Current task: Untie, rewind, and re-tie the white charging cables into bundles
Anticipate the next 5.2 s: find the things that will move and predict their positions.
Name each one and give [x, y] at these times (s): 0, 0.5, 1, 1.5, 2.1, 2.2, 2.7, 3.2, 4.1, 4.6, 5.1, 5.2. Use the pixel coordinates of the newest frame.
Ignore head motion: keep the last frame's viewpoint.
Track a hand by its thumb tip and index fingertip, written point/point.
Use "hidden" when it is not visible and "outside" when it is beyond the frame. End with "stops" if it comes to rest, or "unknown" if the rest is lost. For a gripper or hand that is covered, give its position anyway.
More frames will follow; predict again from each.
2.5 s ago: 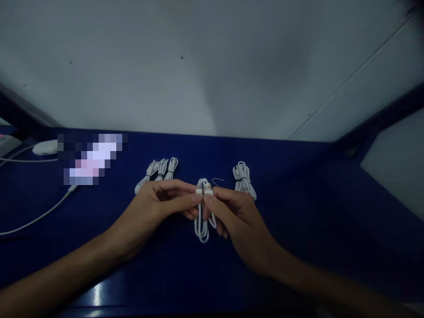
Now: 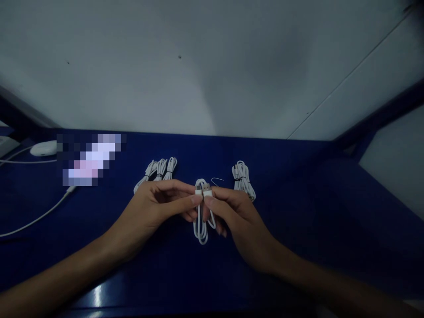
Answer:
left hand: [203, 200]/[205, 191] [203, 199]/[205, 192] [201, 201]/[202, 196] [195, 190]/[204, 190] [199, 197]/[215, 204] [200, 199]/[215, 206] [199, 192]/[204, 212] [201, 191]/[204, 218] [199, 190]/[209, 210] [199, 189]/[211, 204] stops
right hand: [203, 198]/[206, 224] [204, 198]/[206, 224] [203, 197]/[204, 223] [203, 185]/[194, 216] [190, 208]/[191, 218] [191, 209]/[189, 218] [194, 199]/[202, 222] [195, 194]/[206, 216] [201, 189]/[201, 216] [201, 194]/[198, 215] [200, 195]/[202, 216] [200, 195]/[203, 217]

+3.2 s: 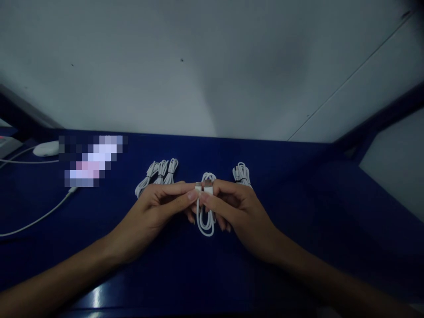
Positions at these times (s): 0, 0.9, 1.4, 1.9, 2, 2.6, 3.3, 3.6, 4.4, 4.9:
left hand: [202, 192]/[206, 218] [200, 190]/[211, 211] [200, 190]/[212, 204] [200, 190]/[210, 207] [200, 189]/[210, 206] [201, 192]/[205, 213] [201, 194]/[209, 208] [201, 190]/[212, 206] [201, 189]/[213, 199] [201, 189]/[214, 200]
right hand: [197, 194]/[208, 217] [203, 189]/[203, 216] [203, 194]/[199, 215] [201, 195]/[203, 216] [201, 196]/[204, 217] [201, 195]/[202, 216] [201, 194]/[206, 218] stops

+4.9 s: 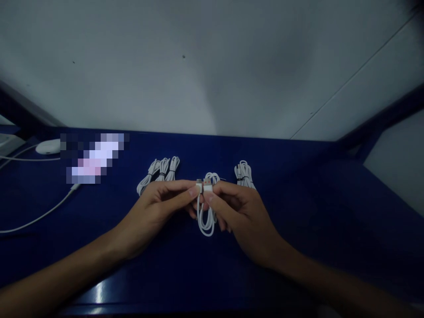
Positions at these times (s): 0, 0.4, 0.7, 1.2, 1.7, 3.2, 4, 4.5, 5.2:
white USB charging cable: [207, 206] [207, 205] [207, 206] [206, 206] [206, 206] [205, 206] [223, 186] [206, 181] [202, 200]
left hand: [203, 186]/[216, 198] [203, 188]/[216, 199] [203, 188]/[216, 200] [203, 191]/[213, 206] [203, 188]/[216, 199] [201, 185]/[204, 196] [199, 161]/[237, 189] [202, 173]/[220, 172] [201, 183]/[219, 181]
right hand: [204, 194]/[208, 218] [203, 194]/[208, 217] [204, 194]/[208, 217] [204, 194]/[208, 217] [204, 195]/[208, 217] [201, 195]/[204, 215] [238, 164]/[225, 138] [229, 163]/[211, 168] [212, 184]/[199, 184]

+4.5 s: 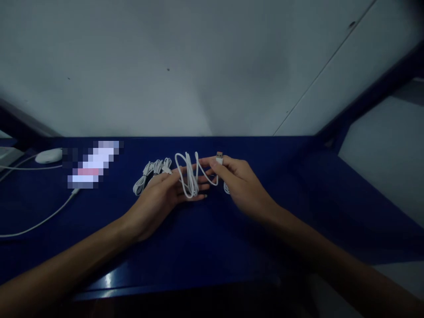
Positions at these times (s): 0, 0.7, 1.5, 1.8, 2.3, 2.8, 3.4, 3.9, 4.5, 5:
white USB charging cable: [191, 176] [188, 191] [190, 195] [187, 194] [186, 181] [184, 178] [186, 195] [180, 193] [183, 187] [181, 192]
left hand: [187, 169]/[203, 168] [187, 177]/[204, 176] [175, 179]/[200, 185] [175, 179]/[192, 198] [166, 172]/[170, 194] [164, 172]/[160, 189] [185, 186]/[193, 195] [178, 179]/[188, 187] [171, 173]/[189, 183] [180, 176]/[185, 186]
right hand: [208, 158]/[195, 164] [196, 177]/[187, 179] [199, 176]/[194, 182] [203, 172]/[206, 191] [210, 166]/[210, 187] [217, 158]/[220, 179] [202, 175]/[193, 194] [201, 175]/[201, 200] [216, 168]/[209, 191] [202, 184]/[201, 202]

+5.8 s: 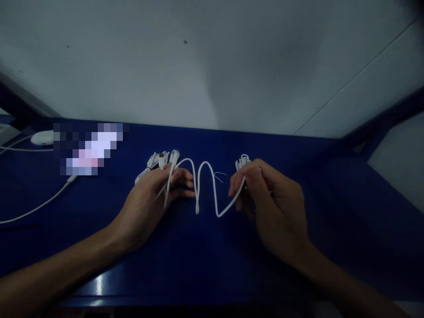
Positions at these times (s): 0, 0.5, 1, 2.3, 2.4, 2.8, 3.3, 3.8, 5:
white USB charging cable: [197, 184] [197, 186] [192, 181] [216, 179] [215, 177] [211, 177] stops
left hand: [181, 168]/[189, 183] [181, 169]/[200, 177] [179, 165]/[196, 176] [178, 168]/[201, 160] [178, 168]/[199, 156] [174, 167]/[188, 152] [175, 167]/[189, 154] [181, 165]/[205, 161] [185, 164]/[204, 156]
right hand: [246, 164]/[232, 193] [230, 167]/[218, 175] [229, 166]/[210, 175] [244, 152]/[225, 173] [245, 150]/[222, 167] [257, 149]/[229, 155] [232, 162]/[221, 169] [233, 163]/[229, 183] [241, 167]/[231, 164]

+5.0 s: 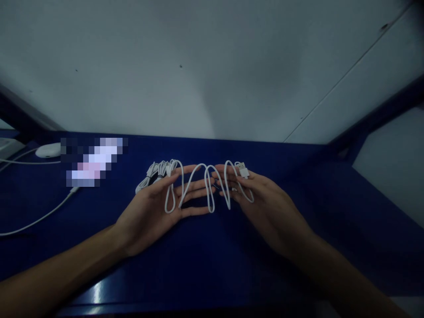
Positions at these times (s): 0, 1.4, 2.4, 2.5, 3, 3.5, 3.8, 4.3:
left hand: [183, 173]/[200, 165] [181, 176]/[187, 155] [189, 175]/[191, 159] [187, 175]/[189, 159] [186, 173]/[189, 158] [186, 174]/[193, 161] [186, 172]/[193, 162] [183, 171]/[191, 158]
right hand: [232, 174]/[223, 172] [227, 174]/[208, 176] [226, 174]/[212, 181] [226, 174]/[212, 181] [227, 173]/[212, 181] [227, 175]/[214, 183] [228, 175]/[217, 183] [227, 174]/[213, 181]

